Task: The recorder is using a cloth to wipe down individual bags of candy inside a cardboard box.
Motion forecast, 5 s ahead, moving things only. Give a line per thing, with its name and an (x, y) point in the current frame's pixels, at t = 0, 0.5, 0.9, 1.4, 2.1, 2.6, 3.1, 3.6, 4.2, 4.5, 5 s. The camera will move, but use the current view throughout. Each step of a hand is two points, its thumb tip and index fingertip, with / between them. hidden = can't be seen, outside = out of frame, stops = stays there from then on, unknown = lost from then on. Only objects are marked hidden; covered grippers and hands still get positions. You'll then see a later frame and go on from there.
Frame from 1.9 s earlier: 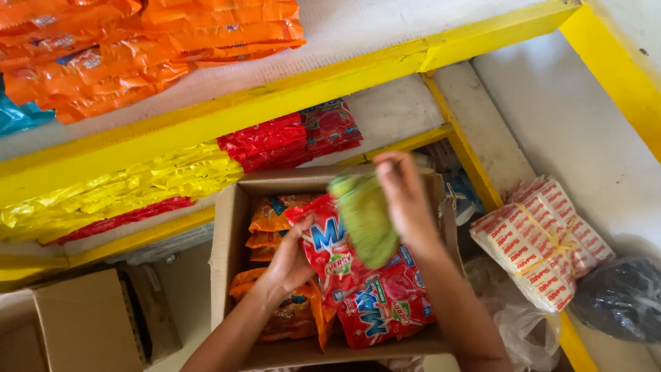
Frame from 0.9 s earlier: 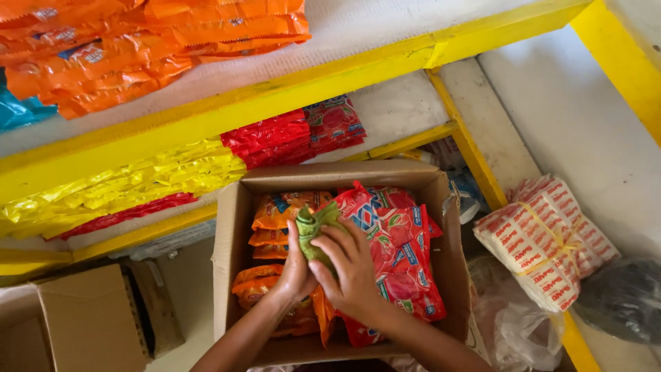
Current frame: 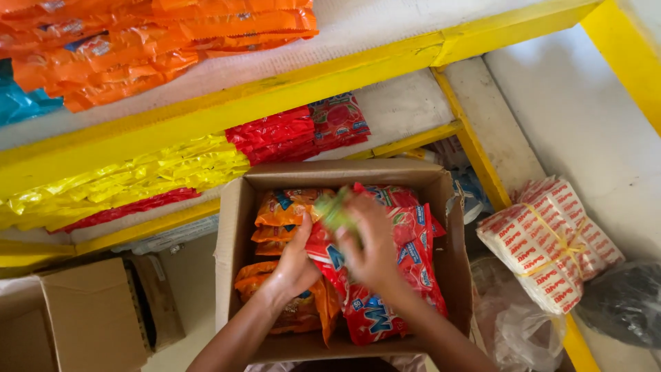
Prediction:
green cloth: (337, 215) (343, 216) (343, 221) (361, 217) (381, 224) (328, 241) (332, 238) (334, 242) (324, 264) (350, 230) (399, 218)
red Maxx candy bag: (341, 253) (339, 252) (338, 255) (344, 251) (349, 254) (335, 228) (329, 248) (328, 251) (340, 234) (336, 249) (349, 254)
left hand: (301, 215)/(339, 218) (301, 217)/(346, 214) (298, 212)/(345, 221) (301, 222)/(337, 215) (332, 256)/(356, 230) (305, 215)/(333, 224) (321, 222)/(337, 222) (315, 234)/(343, 232) (303, 226)/(332, 243) (304, 226)/(322, 221) (323, 232)/(337, 246)
right hand: (342, 227)/(339, 213) (343, 225)/(350, 203) (334, 223)/(348, 215) (351, 212)/(366, 209) (359, 213)/(360, 191) (322, 252)/(329, 227) (325, 236)/(329, 221) (326, 242)/(333, 227) (321, 269)/(328, 243) (351, 216)/(358, 196) (403, 191)/(407, 177)

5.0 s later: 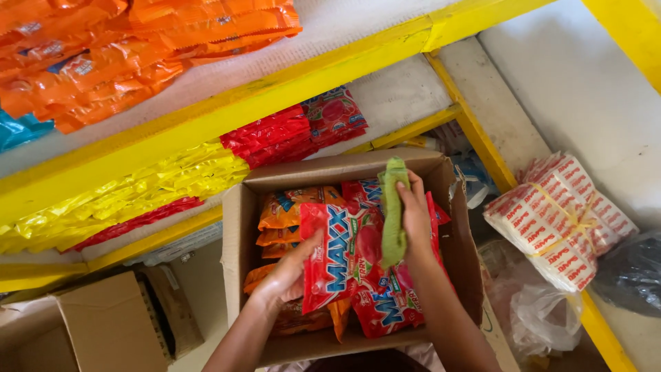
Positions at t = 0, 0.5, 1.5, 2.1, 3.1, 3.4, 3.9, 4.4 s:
green cloth: (393, 213) (375, 214) (293, 240) (313, 225) (332, 221) (333, 223) (336, 229) (370, 207)
red Maxx candy bag: (346, 253) (319, 225) (334, 222) (340, 233) (342, 247) (343, 250) (344, 257) (352, 251)
left hand: (318, 233)/(335, 245) (285, 215)/(312, 216) (287, 229)/(314, 225) (298, 237)/(324, 218) (327, 267)/(330, 272) (327, 268)/(330, 275) (327, 273)/(335, 271) (334, 277)/(343, 273)
right hand: (395, 185)/(398, 171) (376, 186)/(381, 175) (302, 251)/(297, 217) (318, 242)/(317, 206) (336, 229)/(333, 205) (343, 230)/(337, 208) (343, 233)/(339, 212) (378, 194)/(371, 177)

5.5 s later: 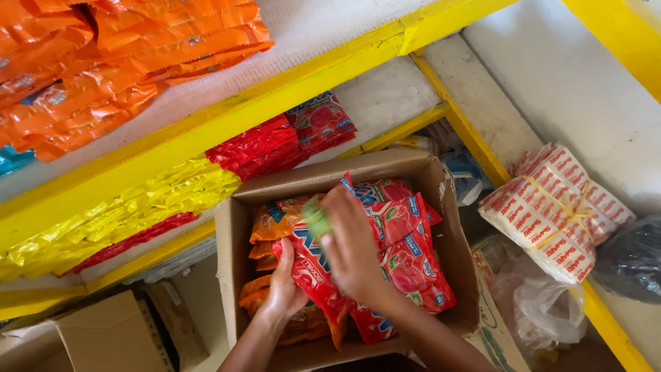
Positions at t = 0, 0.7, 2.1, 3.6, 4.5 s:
green cloth: (318, 220) (368, 219) (294, 242) (312, 230) (303, 238)
red Maxx candy bag: (318, 253) (332, 252) (323, 230) (317, 243) (317, 241)
left hand: (283, 242)/(320, 236) (279, 249)/(318, 240) (297, 272)/(325, 240) (294, 260)/(327, 243) (289, 261)/(321, 232)
right hand: (325, 232)/(320, 201) (374, 194)/(365, 176) (305, 252)/(299, 217) (323, 247)/(322, 206) (311, 257)/(317, 209)

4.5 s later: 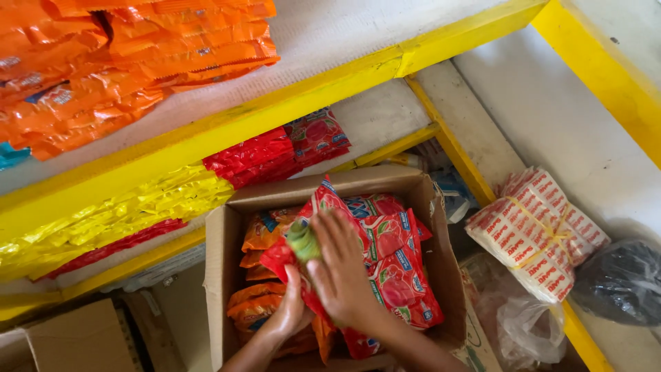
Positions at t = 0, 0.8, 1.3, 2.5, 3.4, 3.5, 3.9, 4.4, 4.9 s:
green cloth: (305, 244) (339, 237) (316, 240) (329, 244) (297, 261) (302, 258) (361, 244) (326, 246) (295, 263)
red Maxx candy bag: (315, 248) (318, 251) (315, 267) (314, 260) (330, 257) (330, 258) (341, 279) (319, 284) (331, 263)
left hand: (287, 267)/(319, 239) (284, 270)/(327, 250) (271, 263)/(311, 250) (296, 287)/(312, 269) (313, 303)/(322, 301) (315, 306)/(327, 298) (335, 329)/(331, 254) (304, 296)/(325, 261) (294, 271)/(321, 254)
right hand: (312, 262)/(318, 217) (343, 229)/(345, 193) (326, 253)/(316, 217) (334, 242)/(338, 207) (300, 282)/(301, 239) (308, 273)/(308, 231) (365, 224)/(356, 200) (323, 265)/(324, 227) (300, 285)/(299, 243)

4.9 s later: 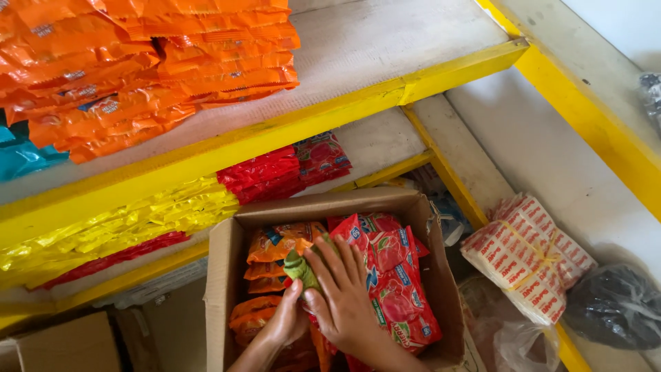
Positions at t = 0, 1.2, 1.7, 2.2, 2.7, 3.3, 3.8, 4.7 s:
green cloth: (303, 269) (303, 275) (345, 256) (305, 274) (310, 278) (319, 275) (353, 261) (329, 262)
red Maxx candy bag: (333, 274) (331, 274) (327, 287) (330, 268) (330, 266) (332, 269) (331, 287) (325, 299)
left hand: (298, 281)/(322, 266) (277, 282)/(318, 255) (316, 297)/(328, 265) (296, 285)/(319, 271) (297, 289)/(320, 278) (304, 293)/(326, 277) (324, 320)/(336, 271) (320, 316)/(324, 323)
right hand: (308, 290)/(307, 250) (309, 290)/(301, 263) (345, 245)/(344, 222) (307, 291)/(297, 267) (307, 295)/(302, 274) (313, 293)/(310, 270) (355, 242)/(352, 218) (326, 251)/(329, 224)

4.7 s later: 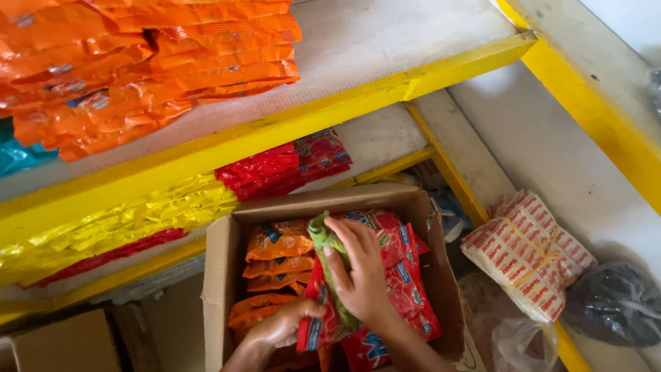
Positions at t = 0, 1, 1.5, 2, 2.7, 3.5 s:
green cloth: (328, 258) (304, 268) (338, 254) (305, 270) (310, 259) (319, 274)
red Maxx candy bag: (324, 295) (316, 266) (321, 278) (315, 275) (306, 266) (310, 265)
left hand: (318, 312)/(323, 319) (287, 271)/(314, 253) (302, 282)/(309, 246) (285, 257)/(306, 246) (279, 254)/(295, 225) (291, 249)/(300, 256)
right hand: (326, 247)/(329, 220) (308, 277)/(311, 238) (339, 233)/(336, 207) (307, 275)/(312, 236) (314, 273)/(322, 233) unknown

